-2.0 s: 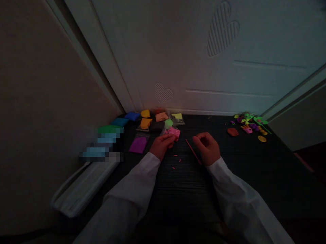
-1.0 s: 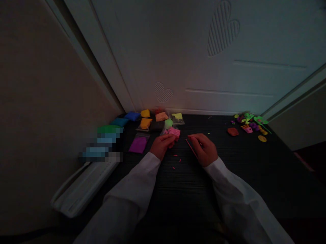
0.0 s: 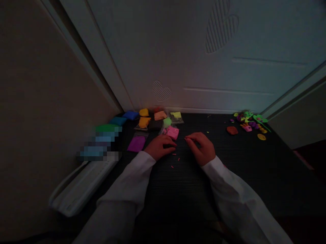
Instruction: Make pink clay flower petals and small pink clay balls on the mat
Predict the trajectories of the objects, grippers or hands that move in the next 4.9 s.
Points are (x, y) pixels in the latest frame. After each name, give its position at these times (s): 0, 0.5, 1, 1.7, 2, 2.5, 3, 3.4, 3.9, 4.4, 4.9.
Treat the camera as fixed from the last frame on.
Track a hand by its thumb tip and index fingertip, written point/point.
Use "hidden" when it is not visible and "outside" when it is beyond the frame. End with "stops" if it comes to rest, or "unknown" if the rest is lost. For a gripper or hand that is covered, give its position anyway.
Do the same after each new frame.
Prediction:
small pinch of pink clay: (186, 138) (187, 138) (186, 139) (186, 139) (185, 140) (185, 139) (194, 133) (185, 142) (183, 146) (180, 147) (182, 142)
tiny pink clay petal: (174, 154) (175, 149) (167, 135) (165, 133) (167, 133) (168, 131) hidden hidden hidden hidden hidden
left hand: (176, 150)/(179, 146) (175, 150)/(177, 149) (168, 138)/(166, 134) (167, 135)/(164, 135) (167, 135)/(167, 134) (167, 135)/(167, 130) (170, 136)/(169, 133) (173, 139)/(171, 138) (170, 134)/(170, 138) (169, 132)/(169, 135) (169, 133)/(168, 135)
right hand: (189, 141)/(185, 139) (188, 141)/(186, 139) (188, 142)/(186, 139) (187, 142)/(185, 139) (187, 141)/(185, 140) (186, 142)/(184, 140) (194, 136)/(192, 135) (186, 145)/(185, 144) (184, 147)/(183, 146) (182, 149)/(182, 149) (182, 143)/(182, 142)

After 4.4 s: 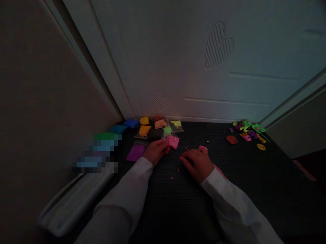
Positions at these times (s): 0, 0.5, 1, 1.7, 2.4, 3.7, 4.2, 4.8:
small pinch of pink clay: (180, 158) (182, 152) (180, 155) (178, 157) (171, 166) (179, 151) stops
left hand: (170, 142)/(170, 145) (170, 142)/(169, 145) (168, 142)/(166, 145) (166, 139)/(167, 143) (165, 139)/(167, 141) (171, 147)/(174, 143) (175, 151)/(175, 137) (173, 149)/(175, 137)
right hand: (183, 159)/(182, 159) (183, 153)/(182, 152) (182, 157)/(180, 154) (179, 159)/(179, 158) (172, 167)/(170, 164) (182, 156)/(180, 150) (180, 156)/(177, 149) (180, 155)/(179, 151)

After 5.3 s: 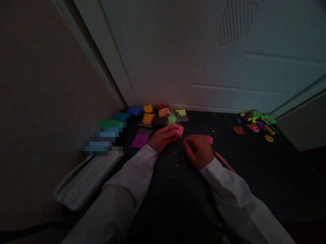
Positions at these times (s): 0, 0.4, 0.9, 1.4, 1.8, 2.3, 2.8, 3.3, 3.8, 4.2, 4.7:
small pinch of pink clay: (184, 140) (185, 143) (180, 145) (181, 146) (180, 147) (182, 145) (183, 145) (182, 144) (182, 146) (181, 147) (179, 152)
right hand: (186, 144)/(185, 141) (187, 145)/(185, 142) (182, 147)/(184, 145) (183, 147)/(184, 146) (181, 148)/(184, 148) (184, 147)/(185, 148) (184, 147)/(182, 147) (184, 147)/(181, 145) (183, 147)/(183, 146) (182, 148)/(183, 146) (181, 151)/(180, 149)

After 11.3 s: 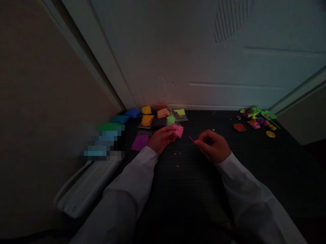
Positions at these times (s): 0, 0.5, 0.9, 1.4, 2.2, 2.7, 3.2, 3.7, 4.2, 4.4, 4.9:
thin pink sculpting stick: (199, 148) (199, 148) (199, 145) (197, 150) (230, 154) (235, 153) (241, 152) stops
right hand: (196, 141)/(200, 142) (242, 116)/(238, 120) (195, 138)/(197, 140) (194, 145)/(196, 147) (226, 149)/(227, 151) (210, 140)/(209, 142) (194, 142)/(193, 142) (195, 140)/(197, 140) (194, 141)/(196, 140) (195, 140)/(194, 138) (196, 141)/(193, 138)

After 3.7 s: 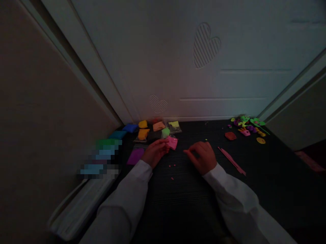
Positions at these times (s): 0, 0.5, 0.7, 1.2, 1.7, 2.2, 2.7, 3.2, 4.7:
right hand: (187, 152)/(189, 151) (186, 152)/(188, 152) (187, 152)/(186, 150) (187, 153)/(185, 150) (185, 156)/(182, 152) (182, 157)/(184, 158) (180, 160)/(182, 159) (180, 160)/(183, 159) (189, 152)/(186, 149)

